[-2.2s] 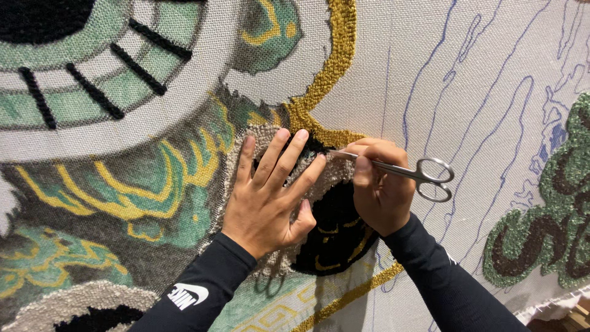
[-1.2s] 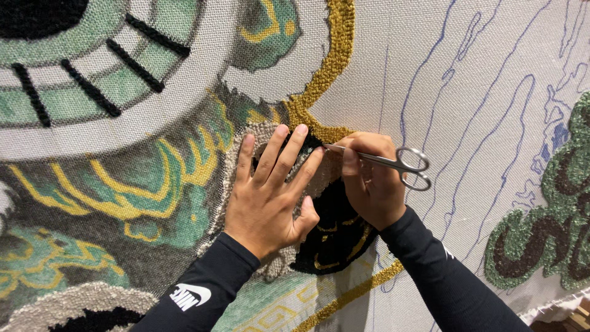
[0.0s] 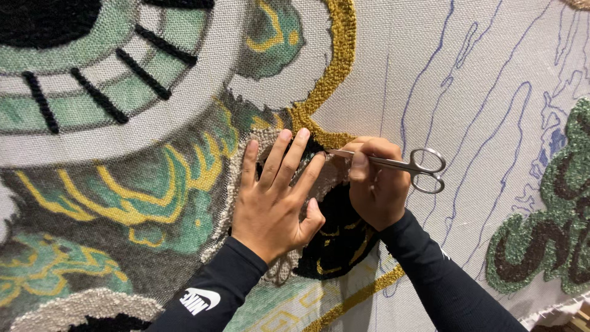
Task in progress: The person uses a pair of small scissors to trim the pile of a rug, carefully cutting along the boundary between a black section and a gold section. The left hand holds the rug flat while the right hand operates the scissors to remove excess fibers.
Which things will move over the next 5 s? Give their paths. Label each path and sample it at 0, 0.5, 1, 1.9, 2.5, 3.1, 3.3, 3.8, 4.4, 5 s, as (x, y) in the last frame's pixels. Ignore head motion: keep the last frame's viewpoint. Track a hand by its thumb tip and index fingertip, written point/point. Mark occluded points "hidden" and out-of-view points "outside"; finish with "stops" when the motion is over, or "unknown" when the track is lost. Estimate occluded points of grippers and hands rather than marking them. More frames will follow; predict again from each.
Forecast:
small silver scissors: (391, 163) (367, 163) (386, 160) (378, 162) (375, 161) (372, 165) (398, 164) (385, 161) (380, 162) (388, 160)
left hand: (311, 201)/(318, 154) (312, 201)/(316, 154) (312, 201)/(319, 153) (311, 203)/(317, 152) (310, 200)/(310, 145) (311, 202)/(313, 147) (311, 202)/(313, 147) (313, 202)/(320, 152) stops
right hand: (357, 153)/(361, 147) (337, 155)/(341, 148) (352, 154)/(357, 146) (345, 152)/(349, 147) (346, 154)/(351, 146) (342, 155)/(346, 151) (367, 154)/(370, 147) (351, 153)/(358, 147) (349, 154)/(354, 146) (359, 153)/(361, 146)

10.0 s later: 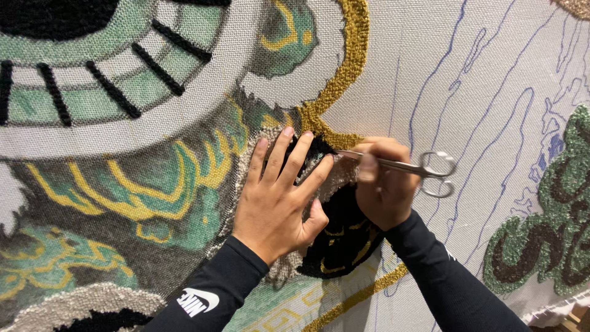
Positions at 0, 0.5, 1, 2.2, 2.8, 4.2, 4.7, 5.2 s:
left hand: (316, 203)/(329, 154) (318, 203)/(330, 154) (319, 204)/(330, 154) (319, 204)/(328, 154) (318, 205)/(333, 157) (314, 210)/(329, 165) (310, 211)/(323, 165) (310, 207)/(325, 159)
right hand: (364, 155)/(370, 148) (375, 156)/(380, 150) (369, 159)/(376, 151) (361, 155)/(367, 149) (359, 156)/(363, 150) (359, 164)/(362, 157) (360, 164)/(362, 158) (367, 162)/(371, 153)

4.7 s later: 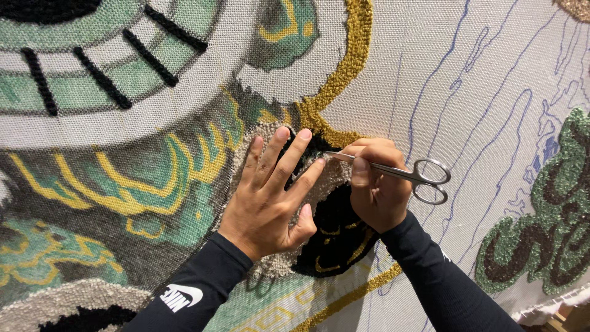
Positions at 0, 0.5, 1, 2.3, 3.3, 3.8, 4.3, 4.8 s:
small silver scissors: (392, 170) (399, 170) (392, 169) (388, 165) (399, 162) (401, 161) (390, 162) (382, 160)
left hand: (307, 207)/(321, 161) (307, 203)/(324, 154) (308, 203)/(320, 154) (306, 197)/(319, 148) stops
right hand: (359, 160)/(361, 154) (366, 158)/(371, 149) (359, 157)/(360, 150) (355, 152)/(357, 144) (366, 150)/(368, 144) (367, 151)/(368, 145) (356, 153)/(358, 143) (348, 149)/(353, 144)

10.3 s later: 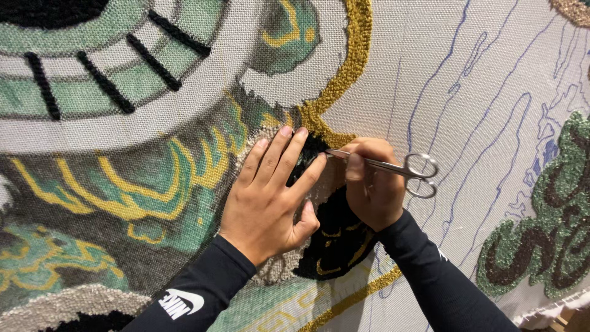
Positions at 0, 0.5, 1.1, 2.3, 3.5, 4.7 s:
small silver scissors: (387, 166) (393, 168) (393, 167) (375, 165) (383, 165) (380, 166)

